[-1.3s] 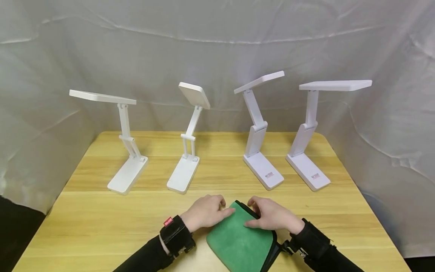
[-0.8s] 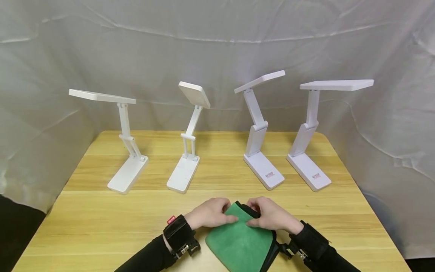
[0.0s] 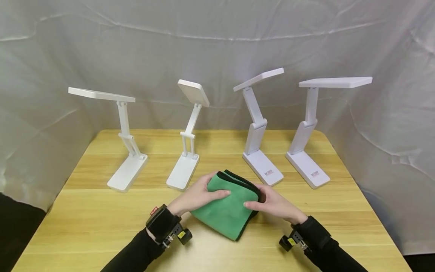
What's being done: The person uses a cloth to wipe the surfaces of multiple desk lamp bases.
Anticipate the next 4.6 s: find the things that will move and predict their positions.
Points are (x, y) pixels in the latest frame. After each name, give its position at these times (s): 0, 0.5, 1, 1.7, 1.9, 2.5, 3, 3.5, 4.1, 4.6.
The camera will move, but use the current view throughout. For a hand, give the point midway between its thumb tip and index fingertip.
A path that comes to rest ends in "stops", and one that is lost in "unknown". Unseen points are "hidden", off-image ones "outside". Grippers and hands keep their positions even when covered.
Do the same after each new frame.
green cloth with black trim: (228, 206) (224, 208) (223, 186) (216, 187) (216, 187) (227, 188) (234, 184) (224, 180) (229, 205) (226, 199)
white folding desk lamp: (126, 138) (126, 138) (126, 138) (127, 138) (127, 138) (134, 161) (156, 179) (188, 182) (201, 182) (201, 182)
left hand: (232, 186) (230, 184) (162, 159) (142, 150) (142, 153) (148, 175) (170, 183) (197, 192) (210, 203) (205, 204)
right hand: (244, 198) (230, 199) (231, 180) (226, 180) (226, 181) (234, 182) (242, 178) (236, 188) (227, 213) (220, 208)

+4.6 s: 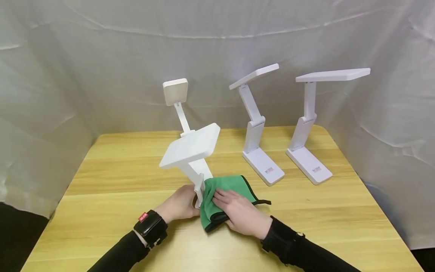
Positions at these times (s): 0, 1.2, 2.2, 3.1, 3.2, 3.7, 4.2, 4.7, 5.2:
green cloth with black trim: (226, 199) (234, 201) (229, 207) (235, 208) (233, 204) (234, 212) (228, 202) (234, 210) (230, 214)
right hand: (220, 208) (231, 210) (225, 220) (232, 216) (229, 212) (230, 220) (221, 210) (228, 218) (223, 223)

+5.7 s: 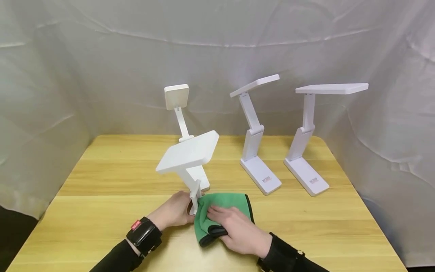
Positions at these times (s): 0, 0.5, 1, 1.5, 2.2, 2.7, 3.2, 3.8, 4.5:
green cloth with black trim: (222, 215) (227, 208) (231, 215) (225, 214) (224, 216) (224, 210) (234, 214) (229, 224) (233, 218)
right hand: (215, 223) (218, 215) (221, 224) (216, 224) (216, 226) (214, 220) (225, 223) (222, 232) (225, 227)

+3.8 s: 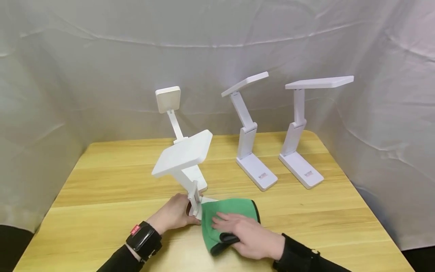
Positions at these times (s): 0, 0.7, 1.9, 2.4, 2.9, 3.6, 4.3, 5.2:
green cloth with black trim: (228, 222) (232, 217) (225, 218) (229, 206) (239, 212) (239, 218) (230, 219) (239, 215)
right hand: (221, 230) (224, 226) (217, 227) (219, 216) (230, 222) (230, 227) (223, 227) (230, 224)

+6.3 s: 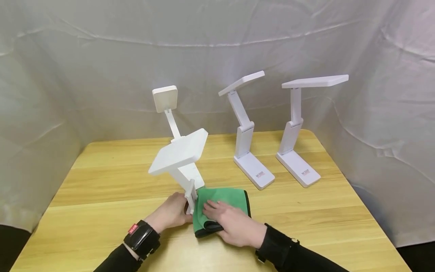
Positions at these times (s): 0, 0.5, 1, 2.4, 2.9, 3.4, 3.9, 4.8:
green cloth with black trim: (220, 209) (231, 205) (233, 216) (225, 218) (225, 222) (215, 221) (201, 218) (207, 227)
white folding desk lamp: (190, 189) (190, 189) (190, 189) (190, 189) (180, 188) (169, 191) stops
left hand: (198, 212) (199, 212) (199, 212) (200, 210) (191, 209) (182, 207) stops
right hand: (212, 219) (220, 214) (225, 223) (217, 226) (217, 230) (208, 227) (197, 217) (202, 223)

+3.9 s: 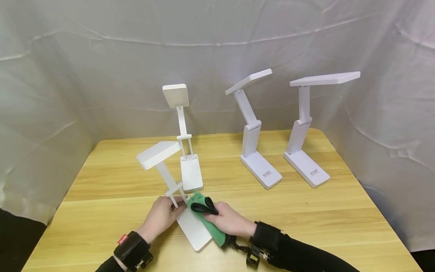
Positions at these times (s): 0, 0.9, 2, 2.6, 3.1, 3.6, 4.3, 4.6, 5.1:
green cloth with black trim: (207, 217) (213, 225) (211, 224) (205, 216) (204, 214) (214, 227) (217, 230) (204, 214) (216, 234)
right hand: (203, 215) (208, 222) (206, 222) (203, 218) (204, 218) (211, 229) (215, 234) (204, 219) (209, 245)

